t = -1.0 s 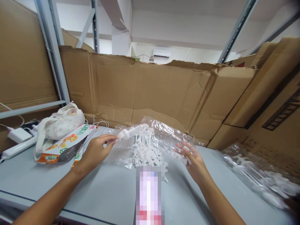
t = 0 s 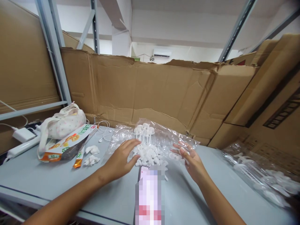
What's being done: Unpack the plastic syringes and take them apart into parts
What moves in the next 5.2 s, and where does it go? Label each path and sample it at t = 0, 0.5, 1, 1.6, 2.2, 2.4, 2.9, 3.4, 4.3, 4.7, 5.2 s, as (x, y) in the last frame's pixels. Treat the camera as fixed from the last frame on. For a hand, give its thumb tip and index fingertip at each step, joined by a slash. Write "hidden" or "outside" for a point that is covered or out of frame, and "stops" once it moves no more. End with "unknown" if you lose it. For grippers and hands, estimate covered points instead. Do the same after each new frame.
clear plastic bag: (167, 137) (169, 143) (159, 121) (174, 125) (188, 140) (194, 142) (193, 143) (191, 141) (190, 143) (176, 143) (161, 135)
bunch of white nozzle tips: (181, 154) (180, 154) (157, 126) (150, 154) (158, 151) (155, 150) (153, 155) (153, 155) hidden hidden hidden
left hand: (138, 155)/(142, 144) (146, 141)/(142, 141) (135, 133)/(134, 136) (142, 136)/(144, 136) (159, 145)/(160, 141) (154, 142)/(156, 139) (149, 144)/(149, 140) (149, 148)/(151, 141) (154, 144)/(155, 137) (153, 150)/(150, 150) (149, 147)/(150, 146)
right hand: (180, 147)/(178, 143) (180, 152)/(178, 142) (193, 148)/(178, 138) (177, 152)/(169, 141) (182, 146)/(176, 140) (185, 146)/(179, 139) (186, 144)/(181, 139) (184, 145)/(179, 140) (183, 146)/(174, 141) (182, 152)/(167, 146) (165, 158)/(159, 154)

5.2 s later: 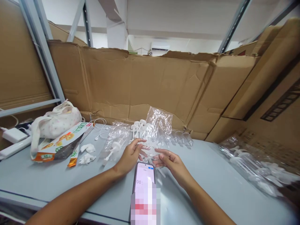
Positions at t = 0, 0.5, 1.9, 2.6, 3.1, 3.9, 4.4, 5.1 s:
clear plastic bag: (157, 131) (152, 150) (158, 169) (143, 182) (143, 176) (154, 151) (157, 139) (158, 133)
left hand: (144, 144)/(146, 143) (141, 142)/(143, 137) (139, 141)/(140, 140) (142, 145)/(146, 154) (137, 139)/(141, 142) (143, 149)/(141, 152) (144, 149)/(143, 154) (142, 149)/(142, 151)
right hand: (160, 154)/(155, 151) (162, 153)/(160, 141) (165, 155)/(156, 150) (163, 153)/(162, 159) (158, 158)/(159, 164) (166, 151)/(165, 153) (163, 154)/(160, 150) (160, 156)/(158, 148)

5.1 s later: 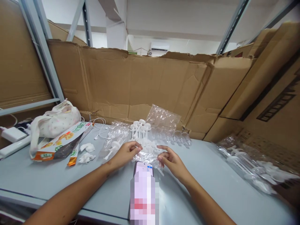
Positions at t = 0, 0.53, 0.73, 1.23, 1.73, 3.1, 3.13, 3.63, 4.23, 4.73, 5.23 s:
clear plastic bag: (157, 133) (131, 121) (114, 121) (102, 124) (101, 128) (111, 137) (116, 140) stops
clear syringe barrel: (119, 139) (119, 139) (119, 139) (119, 139) (119, 138) (171, 142) (170, 143) (166, 157) (165, 163) (164, 159) (164, 157)
white syringe plunger with cap: (113, 148) (113, 148) (113, 148) (113, 148) (112, 149) (186, 138) (185, 139) (183, 153) (184, 159) (181, 156) (181, 155)
left hand: (141, 148)/(141, 150) (120, 131)/(121, 130) (106, 132)/(106, 132) (95, 135)/(97, 134) (96, 137)/(97, 136) (127, 149)/(128, 142) (132, 152)/(133, 144) (157, 165)/(152, 158) (152, 159)/(148, 178) (146, 157)/(147, 174) (146, 156)/(148, 167)
right hand: (158, 155)/(157, 148) (157, 148)/(153, 141) (139, 148)/(134, 142) (126, 139)/(118, 137) (122, 138)/(115, 138) (170, 146)/(168, 141) (170, 147)/(167, 142) (164, 159)/(161, 155) (164, 175)/(161, 156) (162, 168)/(160, 154) (162, 164)/(160, 152)

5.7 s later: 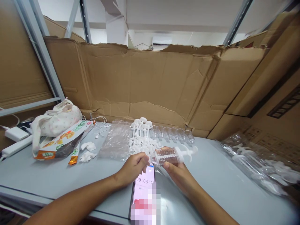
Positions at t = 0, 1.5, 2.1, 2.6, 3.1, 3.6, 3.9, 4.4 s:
clear syringe barrel: (166, 156) (170, 154) (161, 172) (159, 171) (158, 168) (162, 166) (165, 159) (169, 158)
white syringe plunger with cap: (184, 154) (188, 147) (151, 155) (146, 158) (144, 157) (147, 154) (133, 136) (134, 115)
left hand: (148, 156)/(147, 167) (132, 146)/(132, 142) (150, 161)/(155, 146) (154, 167)/(152, 155) (152, 164)/(148, 154) (139, 142)/(148, 146) (126, 118)/(134, 123) (143, 123)/(146, 122)
right hand: (165, 163)/(162, 151) (173, 155)/(169, 148) (168, 166)/(155, 172) (160, 170)/(152, 169) (154, 173)/(152, 161) (158, 170)/(155, 160) (163, 162)/(161, 154) (164, 162)/(163, 153)

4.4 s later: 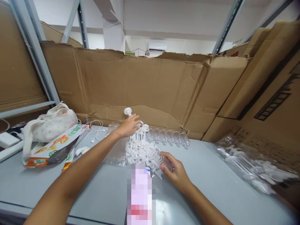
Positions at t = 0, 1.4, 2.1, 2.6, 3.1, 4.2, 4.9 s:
clear syringe barrel: (164, 162) (164, 162) (190, 145) (196, 144) (188, 142) stops
white syringe plunger with cap: (130, 118) (137, 126) stops
bagged syringe with white nozzles: hidden (246, 167) (246, 167) (246, 167) (246, 167) (230, 160) (162, 156)
left hand: (140, 127)/(142, 126) (136, 137)/(140, 131) (123, 140)/(123, 134) (121, 143)/(124, 135) (124, 151)/(127, 144) (126, 155)/(131, 150) (133, 167)/(141, 158)
right hand: (160, 165)/(159, 156) (158, 169)/(157, 158) (187, 142)/(188, 138) (196, 142)/(201, 144) unknown

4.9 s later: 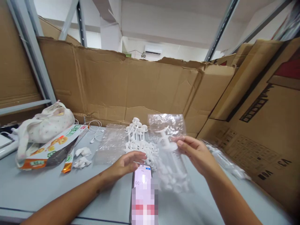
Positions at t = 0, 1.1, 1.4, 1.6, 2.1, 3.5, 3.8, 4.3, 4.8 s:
bagged syringe with white nozzles: (170, 153) (148, 149) (152, 148) (155, 150) (150, 166) (153, 178) (152, 177) (153, 181) (153, 175)
left hand: (138, 165)/(144, 157) (137, 157)/(133, 162) (142, 163)/(137, 167) (140, 162)/(136, 167) (121, 141)/(122, 139) (120, 140)/(127, 144) (120, 144)/(120, 137) (122, 156)/(128, 150) (117, 140)/(117, 133)
right hand: (177, 142)/(173, 141) (152, 151)/(148, 141) (152, 155)/(151, 143) (157, 158)/(154, 143) (159, 177)/(145, 159) (166, 185)/(148, 172) (167, 183)/(149, 171) (171, 191)/(148, 178) (170, 187)/(151, 171)

